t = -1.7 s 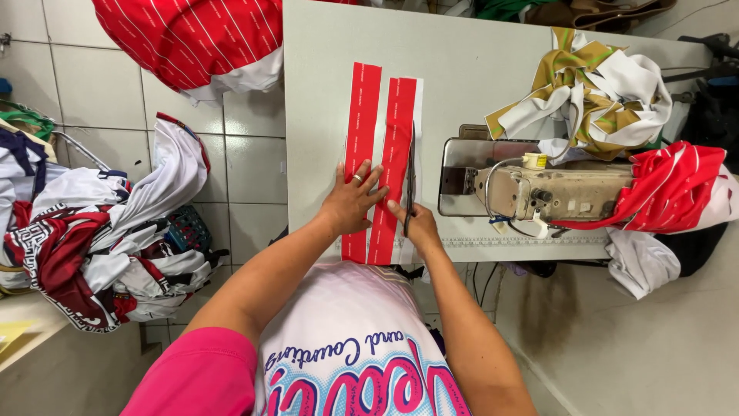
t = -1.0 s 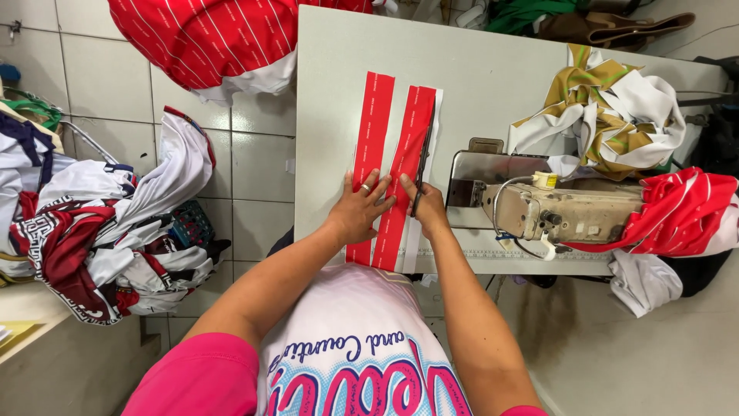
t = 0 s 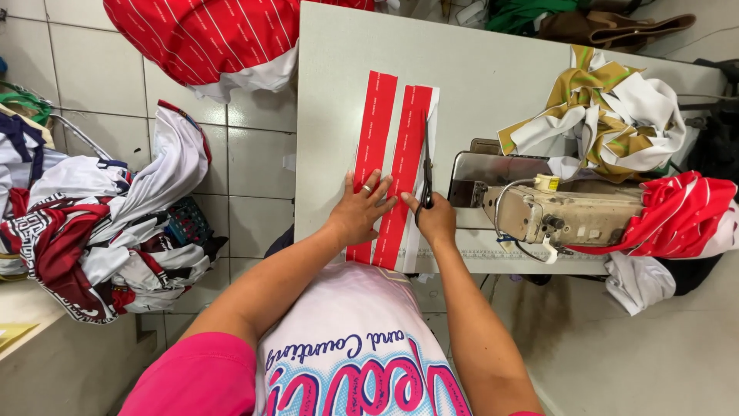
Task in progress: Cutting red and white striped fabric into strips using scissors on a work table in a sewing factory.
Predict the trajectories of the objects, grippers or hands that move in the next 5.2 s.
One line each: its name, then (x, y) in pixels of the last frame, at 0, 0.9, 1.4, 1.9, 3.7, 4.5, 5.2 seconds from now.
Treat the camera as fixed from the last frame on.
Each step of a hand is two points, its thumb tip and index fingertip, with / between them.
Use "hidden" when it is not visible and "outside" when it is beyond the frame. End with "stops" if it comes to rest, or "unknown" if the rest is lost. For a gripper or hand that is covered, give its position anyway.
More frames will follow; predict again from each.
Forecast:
black scissors: (427, 169) (424, 156) (428, 205) (453, 363) (442, 267) (413, 260) (367, 156)
narrow red fabric strip: (371, 162) (371, 162) (369, 165) (371, 185) hidden hidden hidden
large red striped fabric panel: (206, 37) (206, 37) (206, 37) (206, 37) (206, 37) outside outside
left hand: (374, 230)/(396, 201) (373, 231)/(395, 201) (377, 226)/(381, 182) (366, 224)/(379, 224) outside (231, 53)/(234, 53) outside
right hand: (402, 194)/(419, 211) (401, 170)/(411, 191) (420, 222)/(413, 248) (440, 375)/(441, 398) (432, 296)/(441, 307) (389, 287)/(391, 297) (339, 190)/(344, 186)

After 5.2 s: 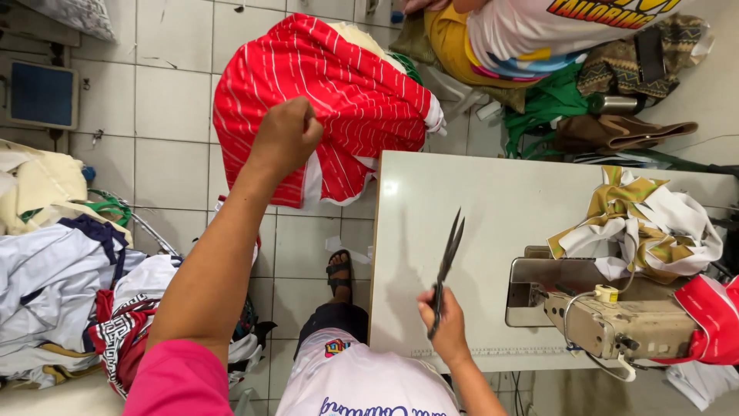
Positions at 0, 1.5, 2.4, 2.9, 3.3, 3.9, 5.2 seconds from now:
black scissors: (445, 272) hidden hidden (538, 340) (492, 406) (487, 388) (492, 343)
large red striped fabric panel: (323, 116) (563, 241) outside (440, 254) (430, 253) (419, 258) (411, 245)
left hand: (308, 122)/(302, 129) (350, 155)/(354, 133) outside (357, 383)/(350, 330) (438, 345)/(443, 303) (417, 352)/(415, 309) (420, 360)/(437, 326)
right hand: (421, 303)/(425, 299) outside outside (508, 362)/(529, 362) outside (474, 405)/(475, 412) (474, 359)/(485, 371)

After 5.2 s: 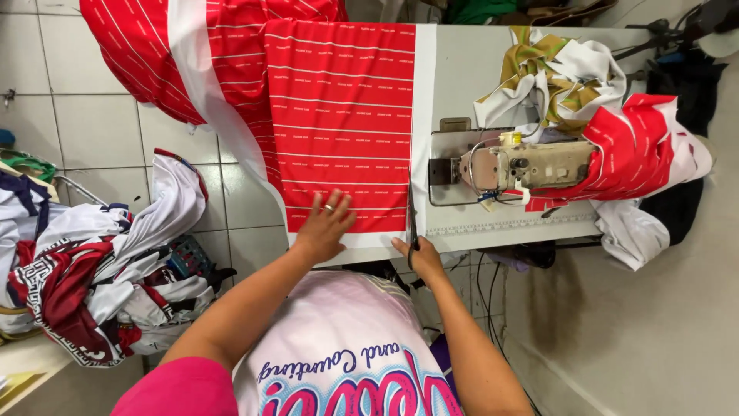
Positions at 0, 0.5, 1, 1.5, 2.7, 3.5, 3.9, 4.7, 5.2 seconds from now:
black scissors: (411, 222) (415, 191) (417, 155) (420, 100) (426, 210) (410, 249) (411, 265) (405, 253) (414, 218)
large red striped fabric panel: (318, 133) (319, 133) (322, 135) (326, 134) (336, 145) (340, 149) (340, 151) (340, 146) (344, 144)
left hand: (343, 250)/(356, 214) (391, 256)/(404, 224) (387, 247)/(408, 226) (387, 236)/(409, 227) (362, 274)/(358, 268) (335, 228)/(317, 180) stops
right hand: (392, 237)/(409, 253) (396, 210)/(408, 227) (399, 171)/(415, 188) (394, 115)/(410, 132) (413, 228)/(425, 246) (393, 269)/(401, 282) (394, 293)/(416, 297) (384, 274)/(394, 290) (390, 235)/(401, 253)

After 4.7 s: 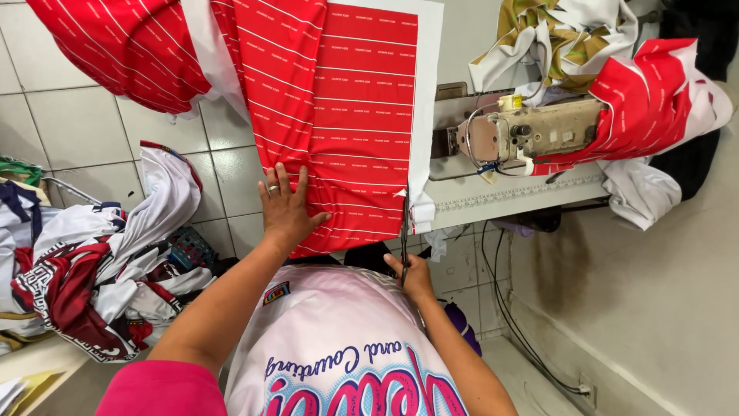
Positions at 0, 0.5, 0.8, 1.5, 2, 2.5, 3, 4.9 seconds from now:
black scissors: (405, 233) (412, 198) (415, 176) (418, 117) (420, 78) (422, 45) (426, 211) (455, 186)
large red striped fabric panel: (329, 127) (333, 124) (336, 125) (334, 117) (335, 112) (333, 115) (334, 118) hidden
long white fabric offcut: hidden hidden hidden hidden hidden (418, 142) (432, 180) hidden
left hand: (327, 218)/(304, 167) (327, 218)/(304, 168) (327, 216)/(305, 168) (328, 217)/(305, 167) (328, 216)/(306, 167) (328, 216)/(306, 167) (336, 209)/(317, 155) unknown
right hand: (386, 257)/(397, 271) (389, 217)/(401, 234) (393, 193)/(406, 210) (391, 138)/(407, 156) (394, 101)/(412, 122) (397, 62)/(412, 88) (423, 241)/(432, 235) (472, 219)/(480, 190)

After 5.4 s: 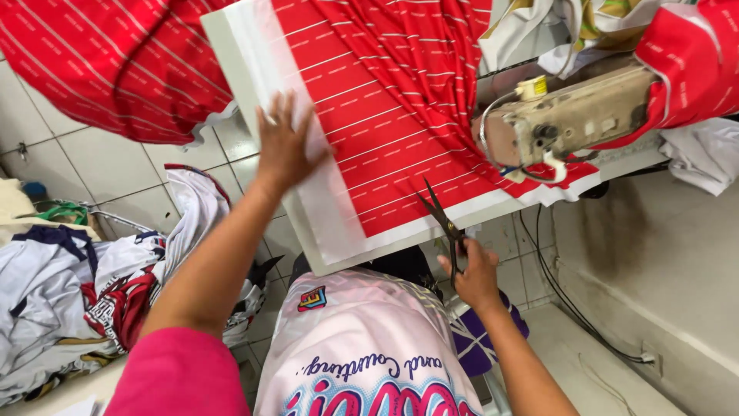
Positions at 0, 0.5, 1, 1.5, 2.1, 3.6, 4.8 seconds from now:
black scissors: (447, 226) (395, 297) (381, 276) (362, 233) (345, 191) (319, 93) (458, 277)
large red striped fabric panel: (404, 104) (404, 147) (408, 161) (388, 152) (372, 106) (357, 86) (443, 163)
left hand: (331, 151)/(312, 105) (330, 281)/(335, 249) (332, 293)/(337, 256) (331, 294)/(337, 258) (319, 261)/(327, 244) (312, 239)/(319, 231) (386, 266)/(387, 235)
right hand: (439, 259)/(457, 249) (397, 326)/(405, 333) (370, 300)/(385, 306) (346, 262)/(370, 268) (331, 224)/(352, 231) (318, 129)/(339, 137) (463, 309)/(471, 309)

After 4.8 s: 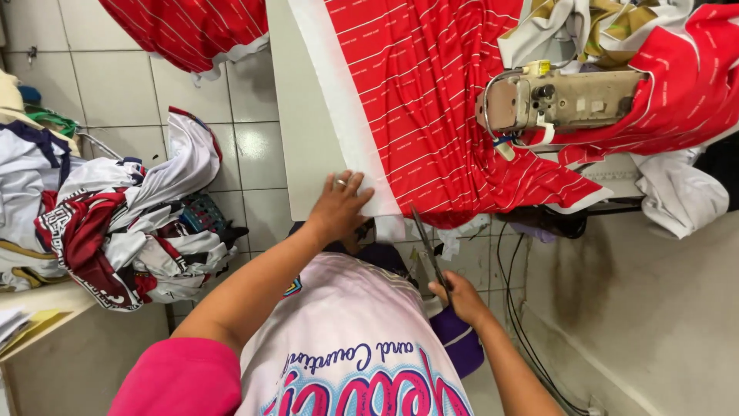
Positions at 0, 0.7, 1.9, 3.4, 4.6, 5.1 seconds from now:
black scissors: (431, 254) (397, 222) (352, 126) (315, 0) (454, 239) (428, 199)
large red striped fabric panel: (445, 116) (446, 107) (442, 72) (431, 84) (431, 84) (422, 82)
wide white fabric offcut: hidden hidden (327, 99) (320, 114) hidden hidden
left hand: (365, 221)/(374, 191) (346, 177)/(350, 146) (327, 190)/(343, 158) (323, 189)/(337, 160) (370, 190)/(360, 183) (316, 38)/(301, 30)
right hand: (429, 285)/(437, 290) (389, 249)/(404, 257) (332, 154)/(354, 163) (311, 63)/(327, 62) (454, 266)/(457, 263) (406, 217)/(416, 222)

